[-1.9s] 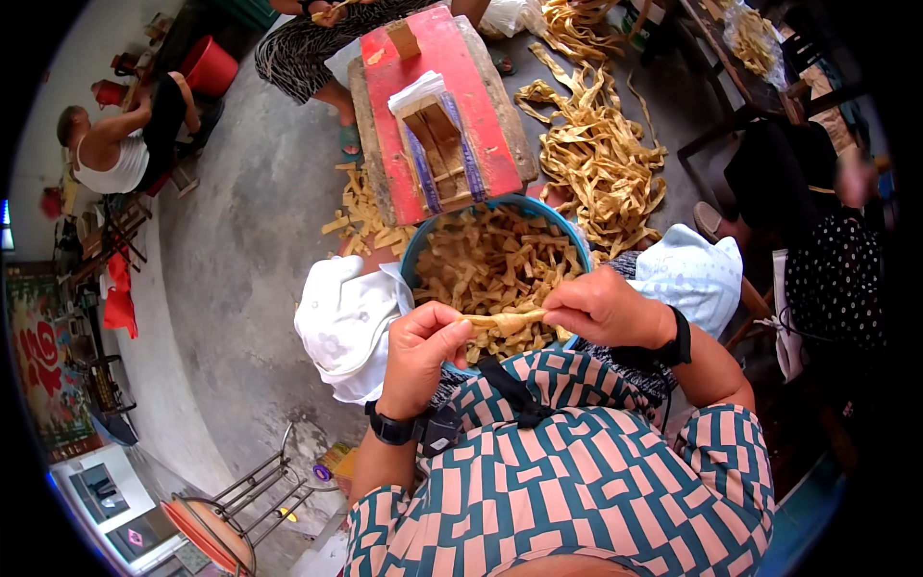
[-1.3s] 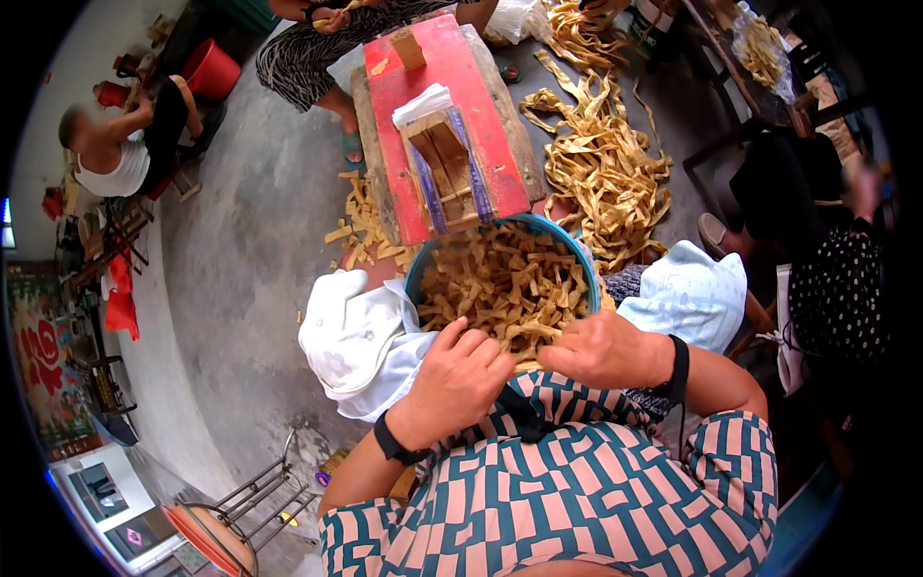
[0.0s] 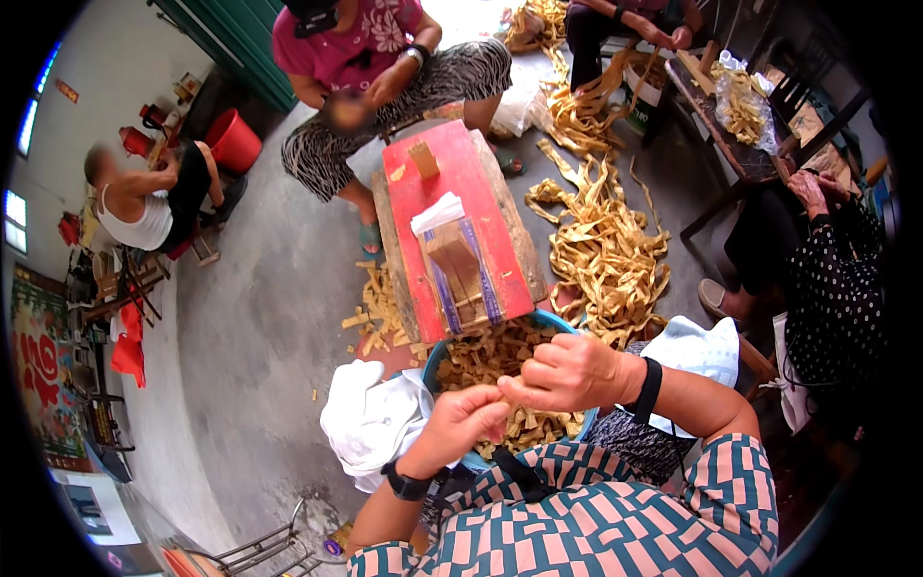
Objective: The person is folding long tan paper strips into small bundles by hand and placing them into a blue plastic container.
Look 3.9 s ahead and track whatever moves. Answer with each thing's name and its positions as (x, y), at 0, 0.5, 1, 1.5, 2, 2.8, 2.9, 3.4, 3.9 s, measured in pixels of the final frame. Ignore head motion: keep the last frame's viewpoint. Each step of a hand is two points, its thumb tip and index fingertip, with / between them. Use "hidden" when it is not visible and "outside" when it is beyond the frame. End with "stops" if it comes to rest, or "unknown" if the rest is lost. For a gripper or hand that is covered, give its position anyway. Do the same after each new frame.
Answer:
long tan strip: (508, 395) (481, 486) (519, 440) (540, 403) (533, 408) (521, 427) (524, 425) (532, 434) (503, 345)
left hand: (502, 405)/(513, 405) (429, 569)/(450, 556) (507, 465)/(512, 463) (512, 438)/(515, 436) (527, 450)/(534, 448) (481, 424)/(486, 436) (482, 424)/(486, 437) (530, 449)/(524, 434) (473, 364)/(475, 357)
right hand: (527, 388)/(506, 380) (547, 406)/(525, 397) (528, 460)/(526, 462) (541, 422)/(518, 416) (535, 406)/(524, 385) (553, 434)/(549, 418) (558, 424)/(561, 417) (555, 429)/(557, 420) (537, 338)/(544, 332)

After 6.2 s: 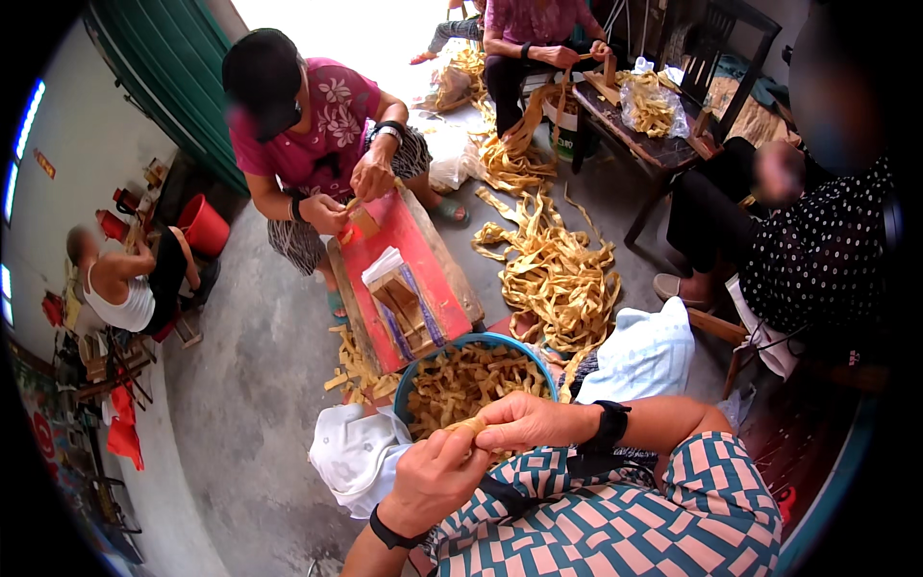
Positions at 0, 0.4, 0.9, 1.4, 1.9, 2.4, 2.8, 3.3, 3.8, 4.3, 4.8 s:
long tan strip: (467, 427) (482, 414) (479, 406) (472, 425) (463, 416) (497, 448) (418, 324) (464, 282) (454, 400) (456, 432) (488, 468)
left hand: (488, 454)/(478, 454) (455, 426)/(461, 417) (482, 424)/(471, 422) (442, 430)/(445, 440) (436, 418)/(434, 408) (469, 457)/(470, 449) (398, 340)/(397, 337) (368, 344)/(378, 336) (448, 413)/(441, 378) (462, 439)/(467, 450) (484, 472)/(489, 486)
right hand: (478, 436)/(468, 448) (493, 419)/(477, 421) (483, 402)/(461, 384) (499, 411)/(477, 391) (497, 415)/(498, 407) (520, 446)/(524, 434) (449, 313)/(450, 311) (472, 291)/(474, 291) (458, 412)/(464, 412) (470, 447)/(469, 431) (498, 472)/(504, 462)

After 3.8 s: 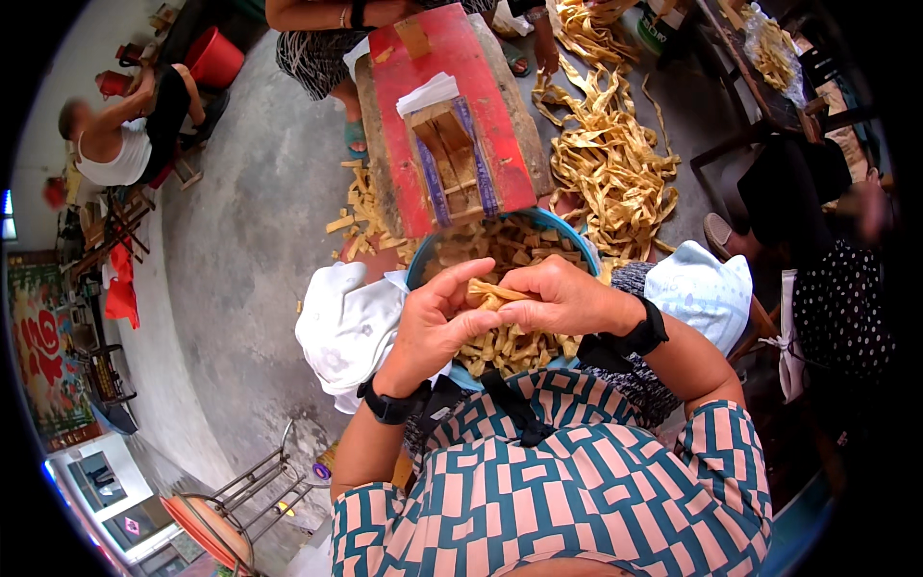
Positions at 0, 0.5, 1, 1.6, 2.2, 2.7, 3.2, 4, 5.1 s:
long tan strip: (498, 293) (492, 337) (526, 398) (518, 364) (523, 393) (503, 335) (535, 274) (529, 287) (530, 303)
left hand: (489, 311)/(486, 258) (498, 348)/(498, 360) (521, 405)/(518, 418) (497, 355)/(510, 353) (482, 413)/(488, 420) (485, 295)/(472, 291) (508, 317)/(509, 293) (504, 334)/(504, 315) (501, 363)/(516, 349)
right hand: (501, 310)/(505, 309) (505, 360)/(509, 340) (535, 405)/(546, 395) (541, 359)/(527, 335) (547, 360)/(544, 349) (529, 354)/(528, 342) (515, 315)/(508, 328) (514, 343)/(522, 337) (531, 370)/(534, 355)

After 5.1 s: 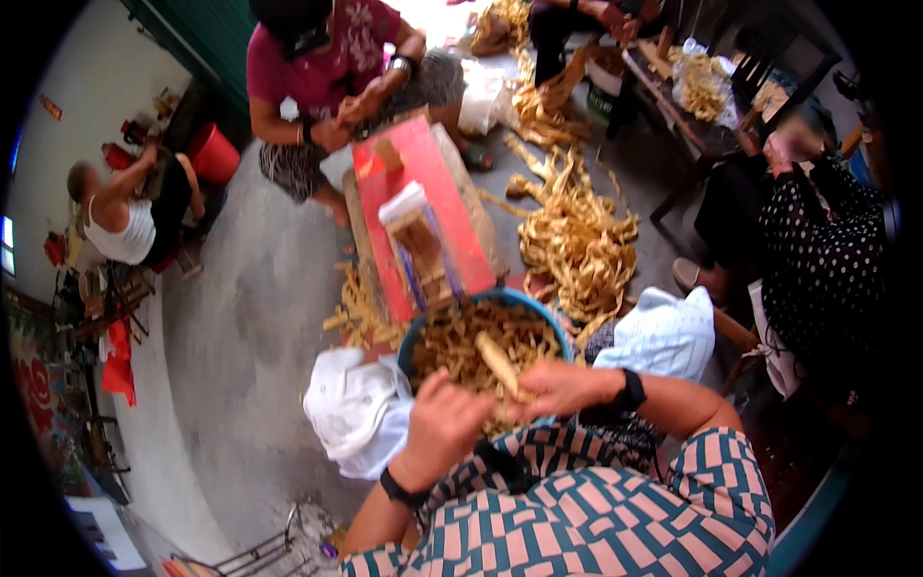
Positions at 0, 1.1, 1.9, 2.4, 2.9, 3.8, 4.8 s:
long tan strip: (500, 366) (506, 418) (485, 391) (493, 404) (490, 398) (498, 378) (499, 396)
left hand: (482, 418)/(492, 404) (461, 444)/(465, 457) (477, 419)/(474, 413) (495, 425)/(493, 416) (462, 398)/(463, 390) (487, 402)/(478, 399) (486, 407)/(491, 377)
right hand: (509, 421)/(512, 411) (548, 368)/(547, 360) (511, 420)/(508, 411) (493, 398)/(490, 413) (499, 393)/(491, 397) (494, 381)/(471, 361) (518, 401)/(517, 397)

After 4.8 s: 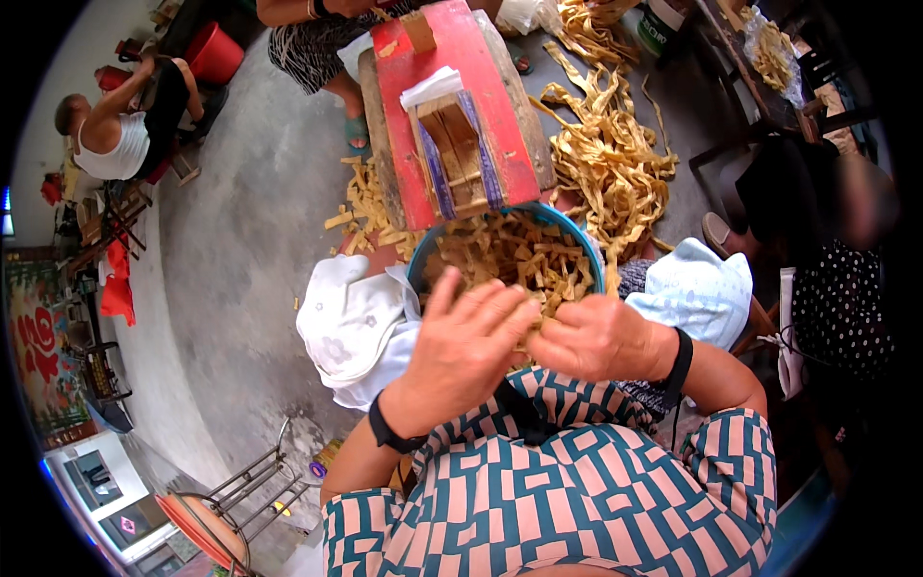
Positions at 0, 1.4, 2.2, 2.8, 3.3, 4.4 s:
long tan strip: (531, 335) (516, 222) (507, 328) (522, 337) (529, 323) (531, 369)
left hand: (513, 346)/(526, 311) (453, 253)/(457, 240) (522, 381)/(508, 358) (489, 336)/(502, 319) (521, 345)/(512, 338) (504, 380)/(505, 368)
right hand: (550, 344)/(552, 339) (548, 207)/(526, 192) (520, 363)/(514, 372) (534, 340)/(522, 336) (534, 321)/(510, 300) (564, 368)/(565, 361)

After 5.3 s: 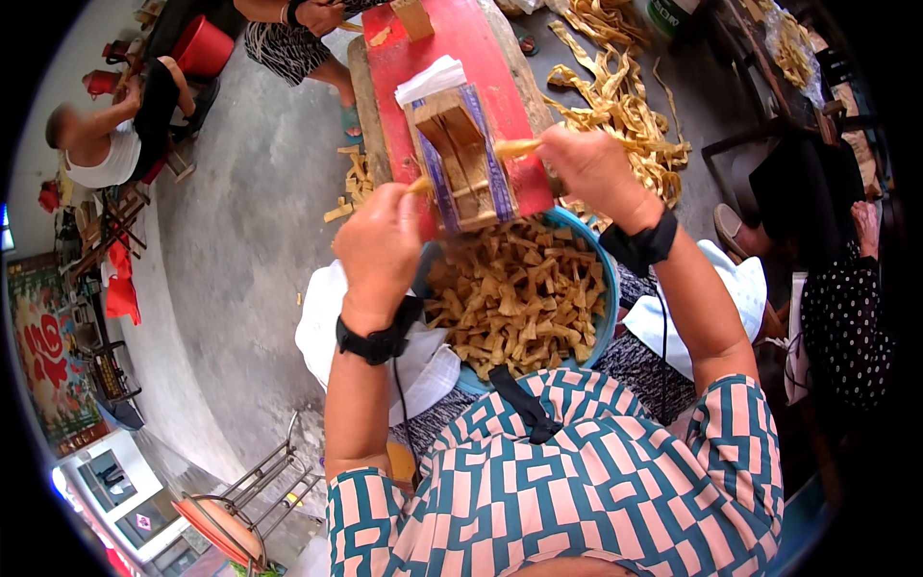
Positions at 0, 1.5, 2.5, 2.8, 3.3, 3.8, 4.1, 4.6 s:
long tan strip: (513, 147) (538, 420) (533, 368) (503, 383) (519, 352) (530, 341) (533, 336) (524, 355)
left hand: (413, 200)/(412, 201) (531, 407)/(520, 412) (523, 379)/(524, 393) (432, 447)/(462, 449) (522, 388)/(525, 378) (512, 366)/(510, 362) (493, 359)/(502, 351) (522, 370)/(512, 353)
right hand: (539, 157)/(548, 156) (548, 401)/(561, 391) (543, 360)/(526, 341) (556, 347)/(542, 331) (532, 373)/(529, 389) (545, 348)/(534, 356) (538, 344)/(526, 335) (533, 366)/(502, 323)

